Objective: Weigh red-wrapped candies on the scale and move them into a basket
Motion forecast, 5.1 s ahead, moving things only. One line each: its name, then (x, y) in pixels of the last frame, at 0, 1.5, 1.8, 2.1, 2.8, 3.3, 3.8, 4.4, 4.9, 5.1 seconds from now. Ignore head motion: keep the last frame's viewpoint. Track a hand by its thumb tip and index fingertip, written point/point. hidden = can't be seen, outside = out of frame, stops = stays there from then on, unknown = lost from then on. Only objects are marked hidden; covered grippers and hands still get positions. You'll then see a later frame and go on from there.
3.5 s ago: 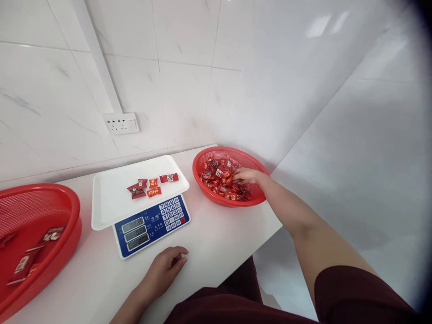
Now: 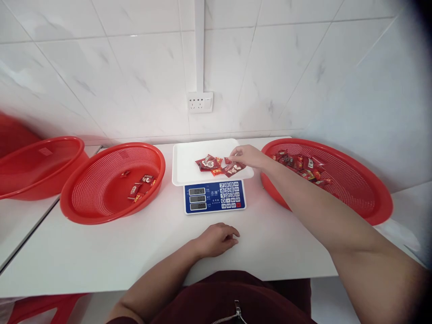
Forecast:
orange-red candy with yellow print: hidden hidden hidden hidden hidden (242, 159) (222, 165) stops
dark red candy with white print: (233, 168) (215, 154) stops
left hand: (236, 241)/(240, 238) (236, 238)/(241, 237) (237, 236)/(240, 235) (237, 235)/(240, 234) (237, 239)/(240, 237) (236, 236)/(239, 234) (220, 246)/(222, 245) (213, 236)/(212, 239) (217, 241)/(214, 241) (217, 241)/(215, 240)

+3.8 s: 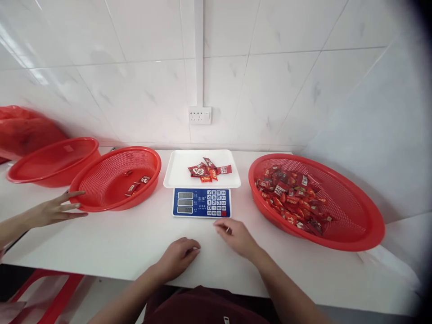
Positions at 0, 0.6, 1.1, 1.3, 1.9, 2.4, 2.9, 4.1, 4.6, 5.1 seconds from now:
left hand: (197, 250)/(201, 250) (193, 239)/(193, 243) (197, 245)/(195, 245) (197, 245)/(196, 244) (195, 242)/(194, 243) (195, 241)/(194, 242) (198, 238)/(195, 238) (196, 247)/(200, 244) (194, 243)/(199, 241) (195, 242)/(200, 240)
right hand: (217, 229)/(212, 229) (214, 252)/(207, 250) (212, 265)/(204, 260) (212, 268)/(204, 262) (209, 266)/(205, 263) (210, 265)/(207, 263) (210, 268)/(207, 265) (208, 253)/(203, 254) stops

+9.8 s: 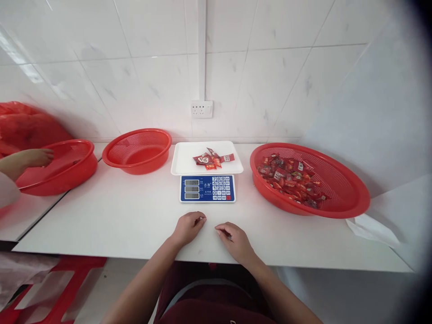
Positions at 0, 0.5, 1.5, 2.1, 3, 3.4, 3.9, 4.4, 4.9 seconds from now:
large dark red candy packet: (202, 160) (202, 160) (202, 160) (202, 160) (202, 160) (205, 160) (201, 156) (207, 179) (178, 172)
left hand: (204, 219)/(207, 220) (205, 221)/(208, 222) (203, 223)/(207, 225) (208, 212)/(207, 220) (200, 166)/(203, 163) (202, 162)/(206, 161) (198, 152)/(198, 155) (212, 180)/(210, 180) (151, 150)/(148, 144)
right hand: (220, 230)/(215, 231) (221, 228)/(216, 229) (220, 228)/(215, 231) (220, 232)/(215, 235) (219, 228)/(213, 231) (219, 226)/(212, 227) (219, 208)/(214, 206) (211, 179)/(214, 186) (226, 186)/(223, 184)

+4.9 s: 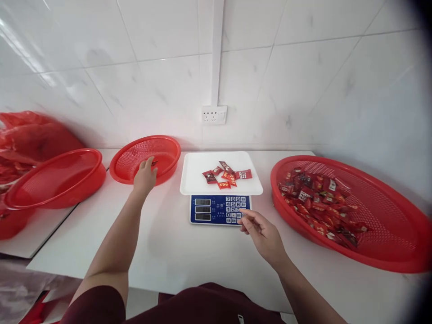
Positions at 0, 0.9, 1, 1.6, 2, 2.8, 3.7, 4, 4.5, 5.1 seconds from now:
large dark red candy packet: (186, 194) (141, 177) stops
red candy packet with white label: (244, 175) (244, 175) (244, 175) (244, 175) (242, 174) (248, 179) (156, 188) (130, 191) stops
small dark red candy: (210, 176) (215, 172) (217, 183) (195, 188) (145, 196) stops
orange-red candy with yellow print: (224, 185) (224, 185) (224, 185) (224, 185) (224, 185) (188, 170) hidden hidden hidden hidden
orange-red candy with yellow print: (232, 178) (232, 178) (232, 178) (232, 178) (232, 178) (232, 178) (234, 176) (234, 175) (176, 164) (144, 167)
dark red candy with white print: (225, 167) (225, 167) (225, 167) (225, 167) (225, 167) (225, 167) (225, 167) (225, 167) (222, 163) (217, 159)
left hand: (158, 166)/(154, 158) (210, 175)/(216, 175) (214, 178)/(219, 177) (198, 191)/(195, 188) (189, 181)/(190, 175) (187, 168)/(187, 165) (222, 260)/(229, 259) (220, 251)/(227, 252) stops
right hand: (245, 218)/(239, 210) (246, 220)/(239, 214) (242, 214)/(237, 203) (231, 206)/(227, 202) (248, 178)/(240, 171) (258, 180)/(251, 175) (219, 173)/(219, 165) (234, 177)/(231, 168) (201, 153)/(203, 142) (212, 159)/(211, 158)

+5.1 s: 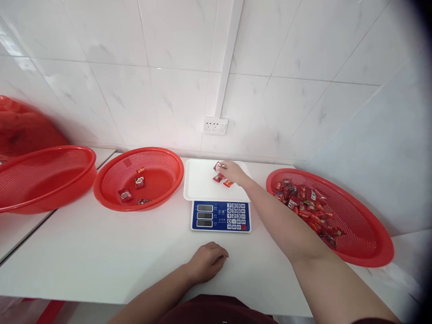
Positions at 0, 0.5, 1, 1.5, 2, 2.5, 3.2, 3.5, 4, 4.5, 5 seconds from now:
dark red candy with white print: (219, 167) (151, 186) stops
small red candy: (218, 178) (219, 179) (205, 207) (168, 183) (167, 184) stops
small orange-red candy: (228, 183) (228, 183) (228, 183) (226, 181) (187, 183) (146, 185) stops
left hand: (223, 259)/(230, 259) (224, 260)/(230, 261) (206, 208)/(205, 198) (179, 187)/(176, 175) (193, 194)/(193, 183) (212, 225)/(214, 217) (233, 254)/(235, 253) stops
right hand: (216, 166)/(214, 166) (219, 182)/(215, 180) (214, 200)/(207, 196) (227, 183)/(222, 184) (257, 226)/(251, 213) (307, 233)/(293, 215) (292, 219)/(276, 200) (287, 217)/(276, 206) (315, 196)/(312, 185) (311, 194)/(309, 187) (279, 202)/(277, 193)

